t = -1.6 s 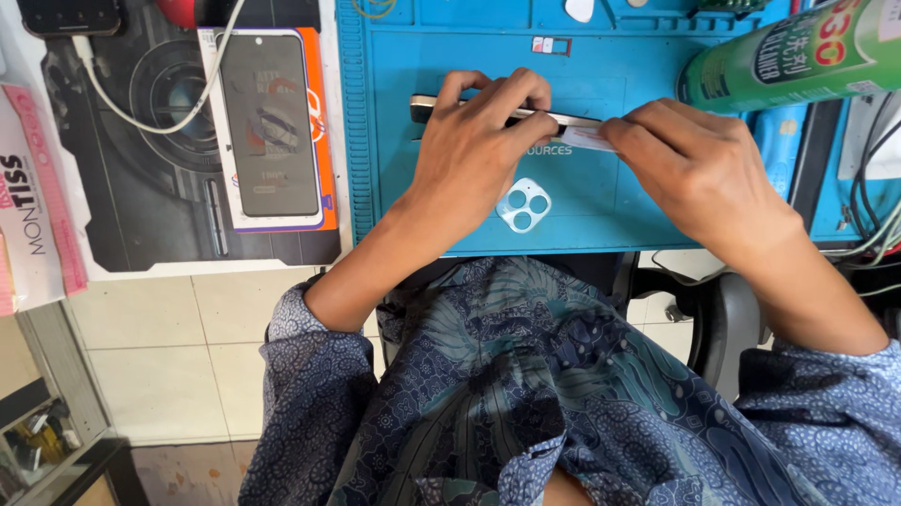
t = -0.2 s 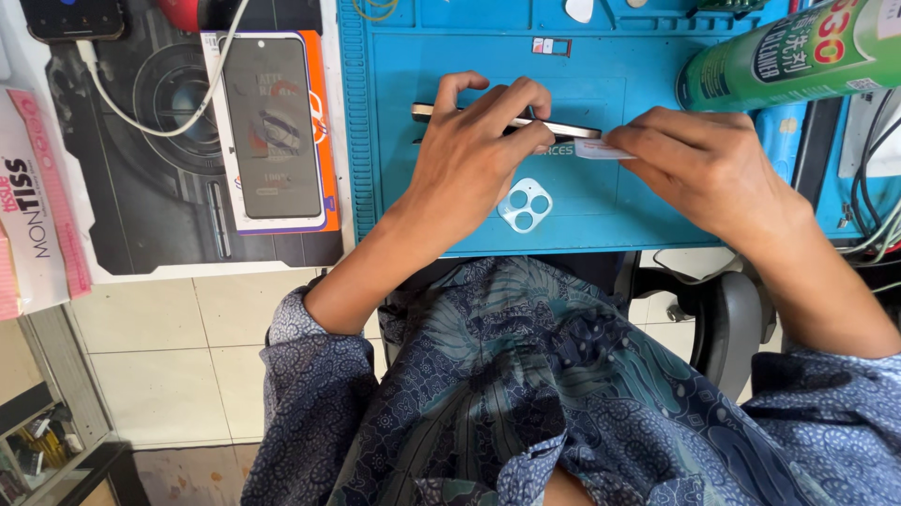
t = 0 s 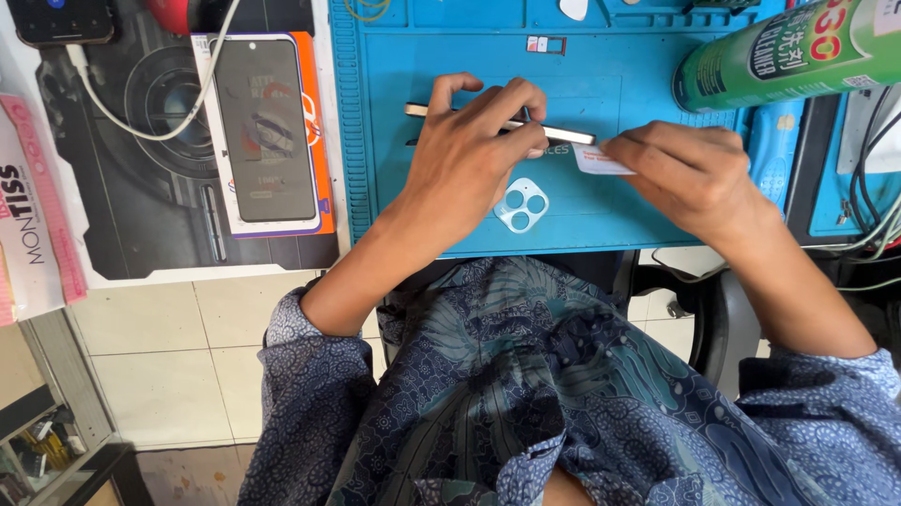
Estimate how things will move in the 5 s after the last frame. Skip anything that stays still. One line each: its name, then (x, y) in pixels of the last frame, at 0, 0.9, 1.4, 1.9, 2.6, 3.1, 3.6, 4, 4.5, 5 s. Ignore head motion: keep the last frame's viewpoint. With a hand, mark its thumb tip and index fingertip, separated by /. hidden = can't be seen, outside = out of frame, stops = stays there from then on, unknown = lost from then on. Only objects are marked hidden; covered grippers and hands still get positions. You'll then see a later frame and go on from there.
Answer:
white plastic pry card: (619, 159) (757, 74) (720, 45) (680, 15) (585, 133) (582, 139) (580, 140) (582, 142) (595, 142) (607, 139)
left hand: (523, 149)/(531, 152) (519, 140)/(530, 138) (524, 147)/(530, 137) (522, 152)/(521, 146) (532, 151)/(517, 140) (529, 148)/(513, 139) (527, 147)/(512, 138) (527, 147)/(517, 144) stops
right hand: (620, 158)/(611, 143) (731, 82)/(743, 86) unknown

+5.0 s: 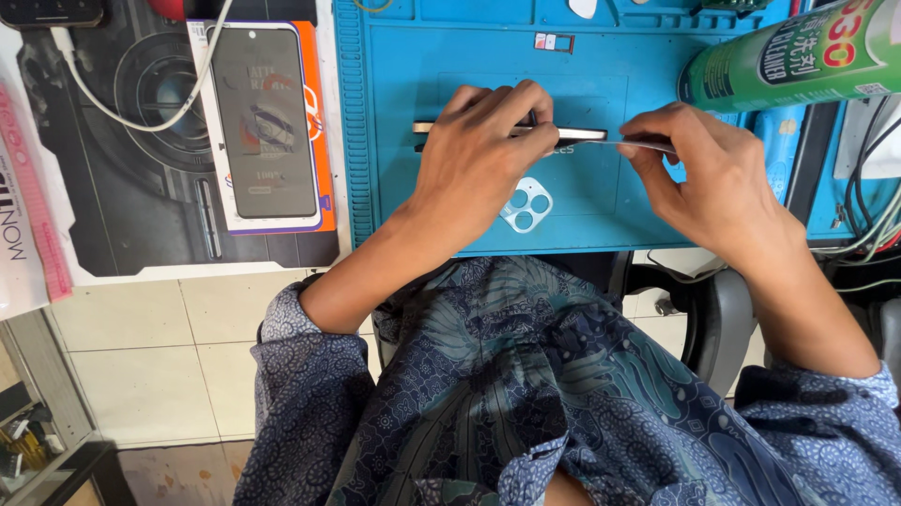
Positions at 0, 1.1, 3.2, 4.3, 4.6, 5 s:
white plastic pry card: (628, 143) (595, 160) hidden (595, 152) (595, 150) (627, 148)
right hand: (627, 145)/(643, 135) (634, 173)/(622, 147) unknown

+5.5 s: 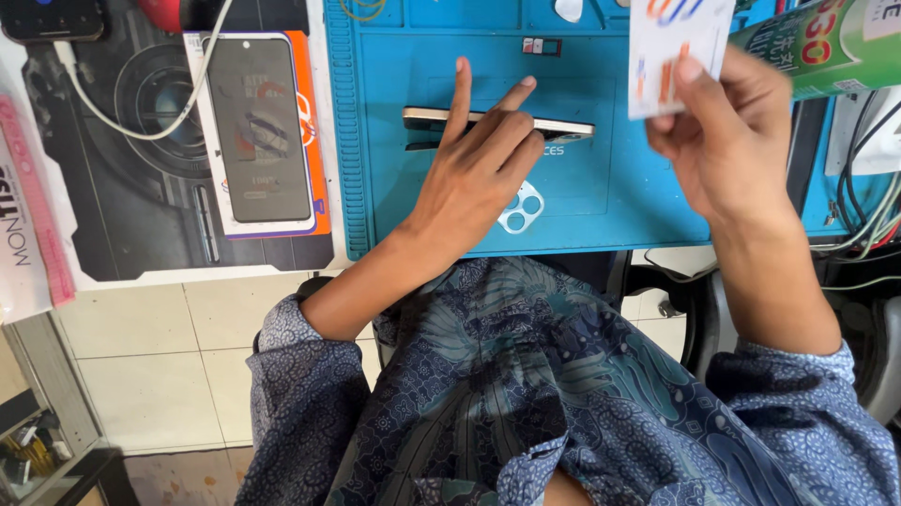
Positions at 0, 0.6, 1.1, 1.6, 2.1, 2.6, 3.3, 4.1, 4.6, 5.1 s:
white plastic pry card: (679, 49) (638, 79) (604, 103) (582, 156) (574, 167) (617, 174) (600, 187) (557, 179) (576, 181) (631, 178)

